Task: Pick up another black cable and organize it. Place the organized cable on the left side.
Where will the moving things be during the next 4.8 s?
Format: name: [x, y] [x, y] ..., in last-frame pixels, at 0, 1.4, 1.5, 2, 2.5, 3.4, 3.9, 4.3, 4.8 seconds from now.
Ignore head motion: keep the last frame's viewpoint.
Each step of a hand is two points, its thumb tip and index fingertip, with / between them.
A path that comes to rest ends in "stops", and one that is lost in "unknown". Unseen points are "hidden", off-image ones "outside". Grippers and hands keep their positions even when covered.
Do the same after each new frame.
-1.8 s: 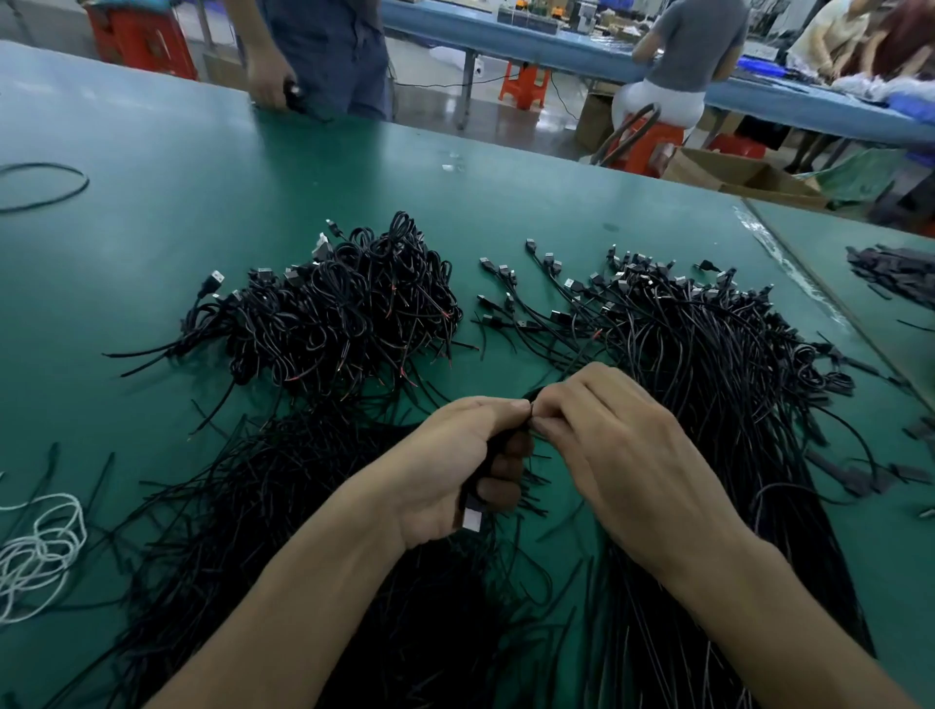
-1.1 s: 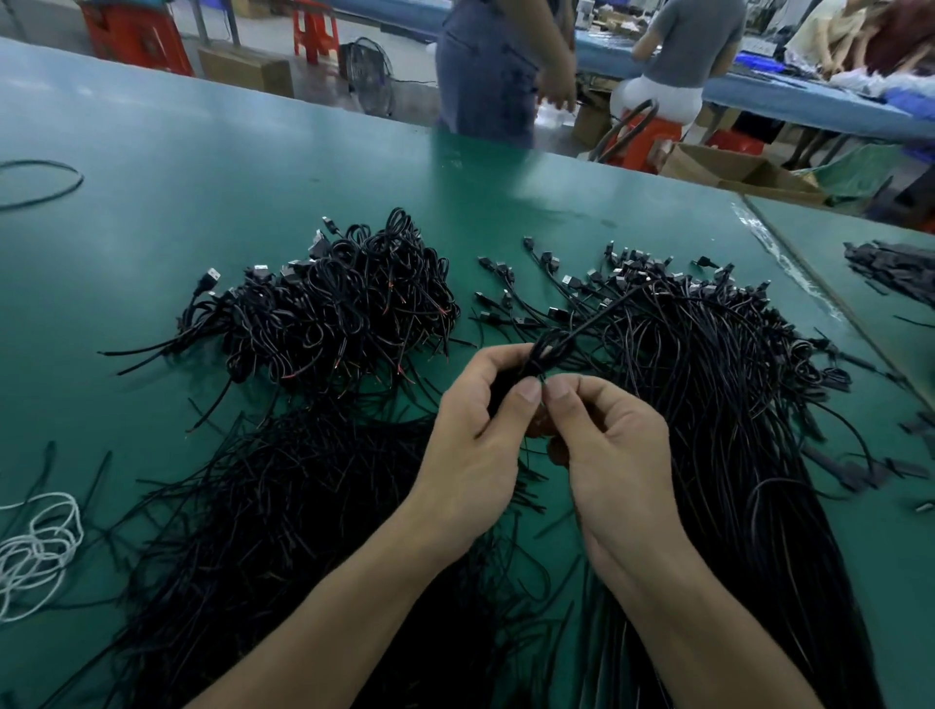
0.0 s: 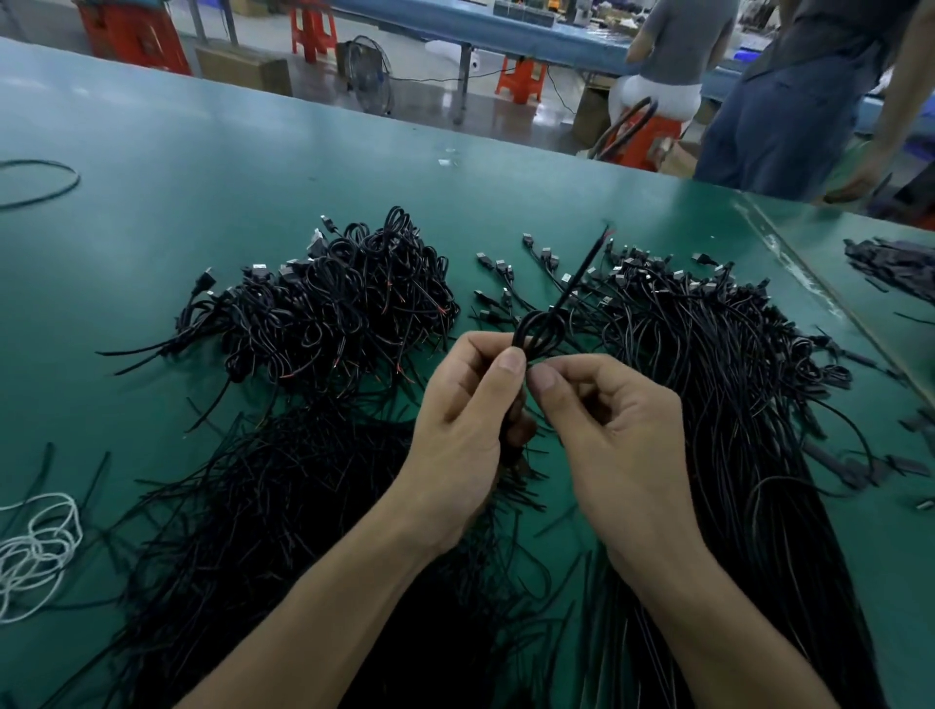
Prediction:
black USB cable: [533, 351] [566, 386] [555, 383] [540, 430] [526, 392] [345, 289] hidden hidden hidden
black USB cable: hidden hidden hidden hidden hidden hidden [558, 356] [540, 340] [597, 379]
left hand: [521, 351]/[541, 365] [544, 431]/[573, 421] [544, 415]/[575, 435] [549, 372]/[571, 421] [496, 371]/[562, 413] [387, 270]/[359, 280] [496, 372]/[515, 301] [463, 305]/[458, 349] [540, 413]/[476, 497]
right hand: [534, 364]/[524, 375] [570, 369]/[570, 382] [560, 375]/[561, 380] [542, 410]/[541, 417] [539, 389]/[540, 396] [625, 407]/[648, 384] [561, 361]/[546, 367] [635, 340]/[618, 382] [704, 329]/[677, 347]

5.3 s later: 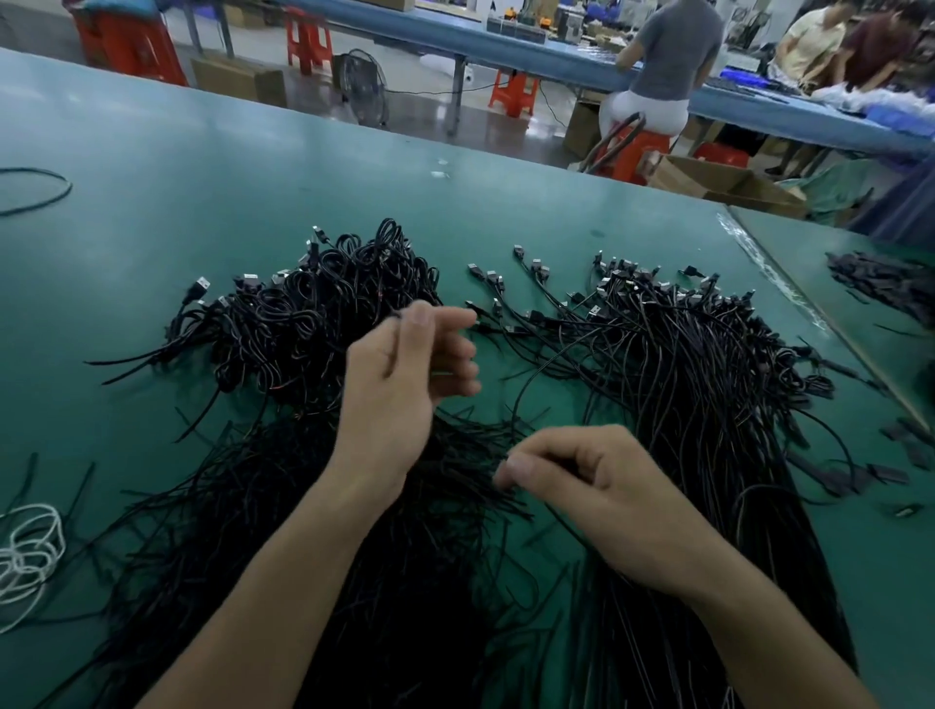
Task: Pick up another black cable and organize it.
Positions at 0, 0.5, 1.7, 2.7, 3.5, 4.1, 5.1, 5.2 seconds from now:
black USB cable: [467, 431] [510, 383] [502, 429] [492, 439] [432, 369] [491, 402] [496, 454] [507, 452]
black twist tie: hidden hidden hidden hidden hidden [537, 379] [525, 440] [507, 425]
left hand: [422, 307]/[476, 324] [495, 321]/[487, 401] [516, 388]/[528, 436] [502, 358]/[540, 440] [414, 308]/[436, 386] [498, 364]/[503, 384] [533, 439]/[513, 449] [539, 486]/[522, 469]
right hand: [508, 458]/[491, 484] [526, 395]/[502, 432] [500, 467]/[500, 502] [504, 390]/[510, 396] [482, 460]/[484, 465] [529, 391]/[557, 367] [524, 426]/[537, 426] [520, 430]/[527, 426]

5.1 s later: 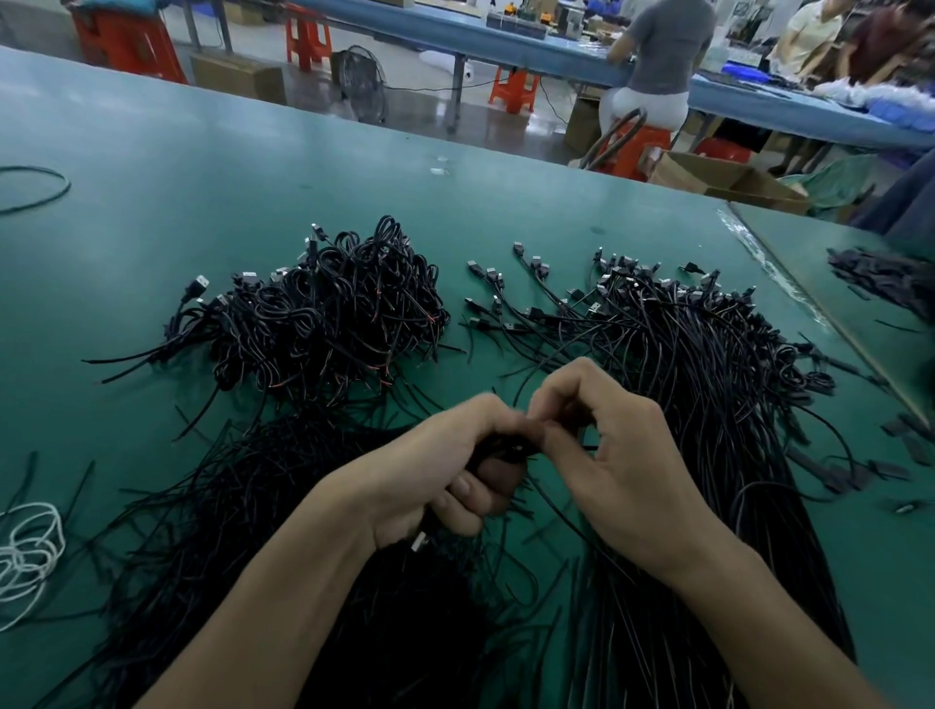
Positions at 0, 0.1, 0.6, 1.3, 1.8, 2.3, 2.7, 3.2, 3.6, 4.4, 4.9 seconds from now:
black USB cable: [494, 450] [505, 448] [507, 473] [505, 442] [499, 432] [500, 411] [510, 388] [504, 353] [516, 359] [543, 376] [502, 383]
black twist tie: [523, 436] [505, 420] [520, 457] [522, 425] hidden hidden hidden hidden hidden hidden [517, 386]
left hand: [531, 435]/[511, 445] [537, 482]/[520, 465] [549, 489]/[557, 534] [533, 411]/[544, 443] [515, 370]/[523, 427] [509, 364]/[516, 425] [504, 354]/[523, 409] [514, 350]/[552, 326] [525, 364]/[559, 344] [540, 376]/[557, 408] [484, 398]/[546, 370]
right hand: [523, 422]/[536, 422] [518, 426]/[525, 422] [521, 470]/[518, 454] [534, 418]/[529, 420] [518, 421]/[525, 426] [512, 419]/[506, 400] [518, 392]/[512, 400] [511, 371]/[512, 379] [520, 374]/[513, 388] [553, 369]/[546, 391] [538, 388]/[532, 397]

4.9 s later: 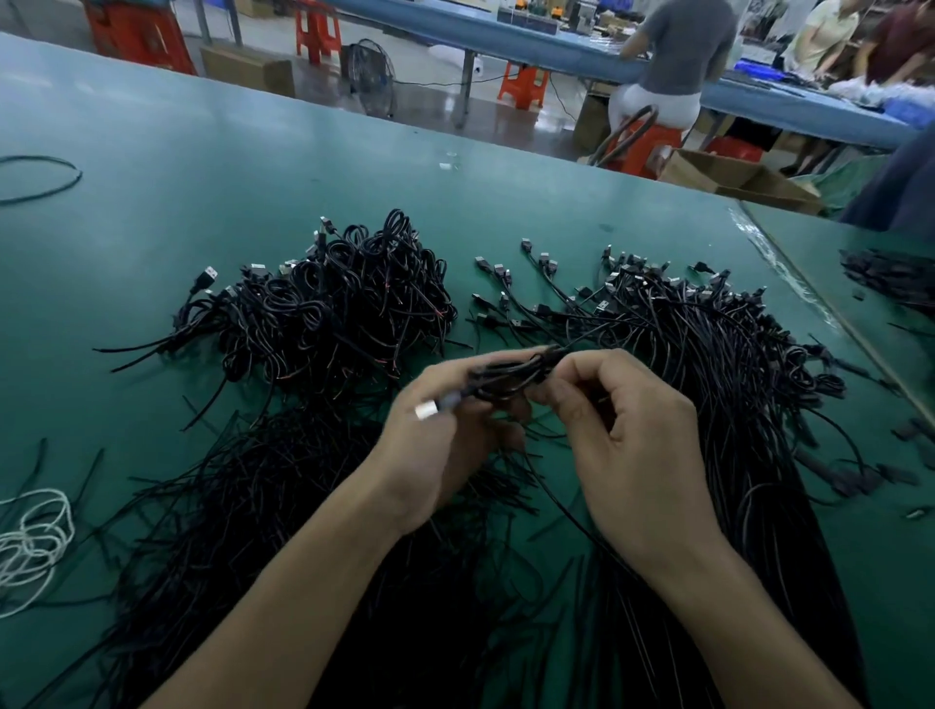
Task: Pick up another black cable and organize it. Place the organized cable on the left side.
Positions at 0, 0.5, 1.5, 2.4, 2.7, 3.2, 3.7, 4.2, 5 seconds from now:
black USB cable: [511, 377] [539, 375] [541, 427] [456, 325] [345, 266] hidden hidden hidden hidden
black USB cable: hidden hidden hidden [525, 429] [528, 396] [518, 337] [544, 313] [479, 420] [472, 399]
black twist tie: [526, 380] [546, 392] hidden hidden hidden hidden hidden hidden hidden
left hand: [492, 392]/[557, 365] [554, 407]/[551, 349] [568, 389]/[548, 425] [469, 353]/[479, 338] [368, 286]/[355, 253] [469, 382]/[511, 317] [459, 309]/[437, 361] [477, 295]/[532, 312] [472, 307]/[538, 337]
right hand: [547, 383]/[541, 392] [552, 379]/[552, 391] [544, 389]/[546, 419] [525, 410]/[520, 425] [529, 386]/[544, 397] [516, 342]/[497, 350] [664, 325]/[631, 343] [497, 437]/[494, 463] [488, 432]/[503, 485]

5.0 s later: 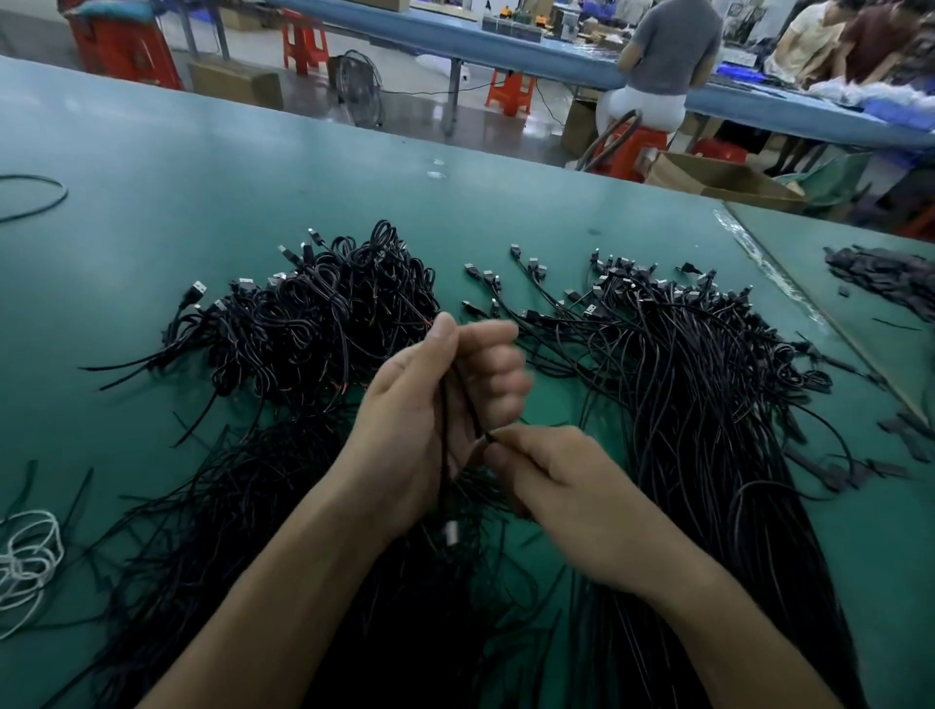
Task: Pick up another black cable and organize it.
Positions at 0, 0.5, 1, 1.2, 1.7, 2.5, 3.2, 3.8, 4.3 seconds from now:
black USB cable: [460, 409] [471, 433] [493, 434] [500, 450] [501, 465] [421, 378] [443, 382] [440, 376] [481, 404]
black twist tie: hidden hidden hidden hidden hidden hidden [525, 441] [529, 464] [575, 376]
left hand: [457, 319]/[522, 347] [516, 353]/[491, 449] [507, 388]/[523, 446] [530, 379]/[517, 490] [526, 392]/[576, 427] [404, 319]/[424, 403] [437, 342]/[466, 398] [440, 343]/[412, 389] [492, 364]/[460, 409]
right hand: [478, 441]/[494, 494] [524, 376]/[514, 410] [507, 451]/[507, 471] [517, 427]/[542, 421] [499, 420]/[522, 418] [497, 483]/[501, 488] [527, 443]/[527, 456] [524, 478]/[538, 444] [581, 388]/[582, 379]

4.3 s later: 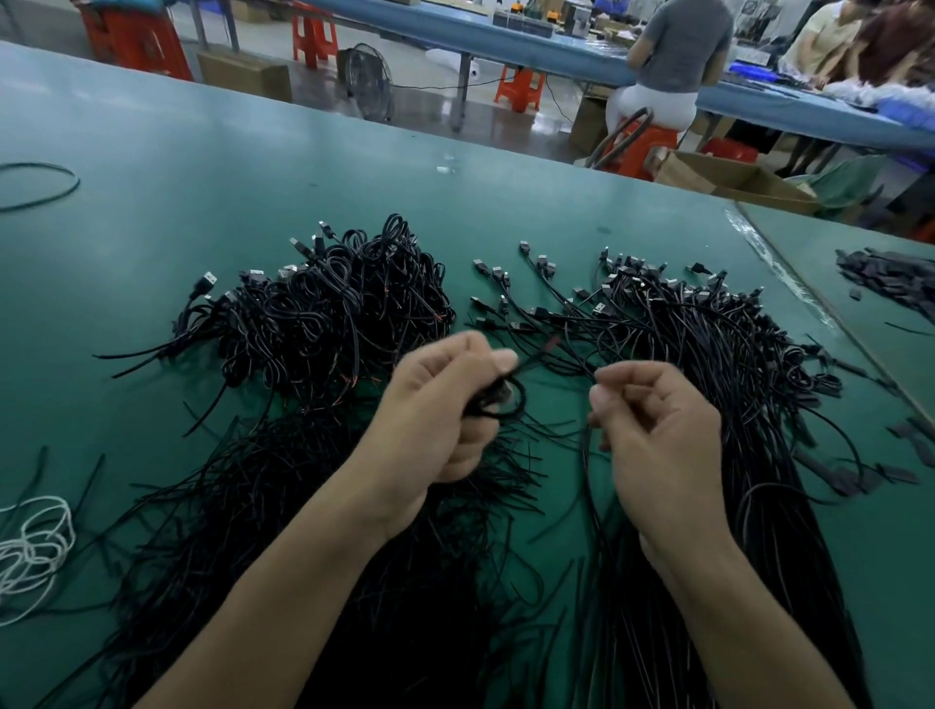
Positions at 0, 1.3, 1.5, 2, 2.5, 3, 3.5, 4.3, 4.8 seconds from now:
black USB cable: [494, 399] [520, 459] [516, 476] [516, 466] [518, 428] [549, 364] [566, 460] [552, 447] [520, 399]
black twist tie: [587, 373] [515, 434] [517, 439] [520, 451] [533, 417] hidden hidden hidden [523, 400]
left hand: [506, 358]/[473, 404] [605, 516]/[580, 500] [570, 536]/[563, 518] [572, 493]/[574, 516] [540, 440]/[563, 424] [540, 373]/[541, 341] [582, 417]/[571, 417] [588, 437]/[572, 424] [494, 358]/[550, 390]
right hand: [592, 386]/[594, 376] [533, 418]/[511, 424] [532, 454]/[492, 438] [505, 462]/[505, 456] [535, 400]/[543, 414] [552, 376]/[536, 399] [558, 396]/[534, 414] [553, 400]/[536, 421] [532, 411]/[522, 435]

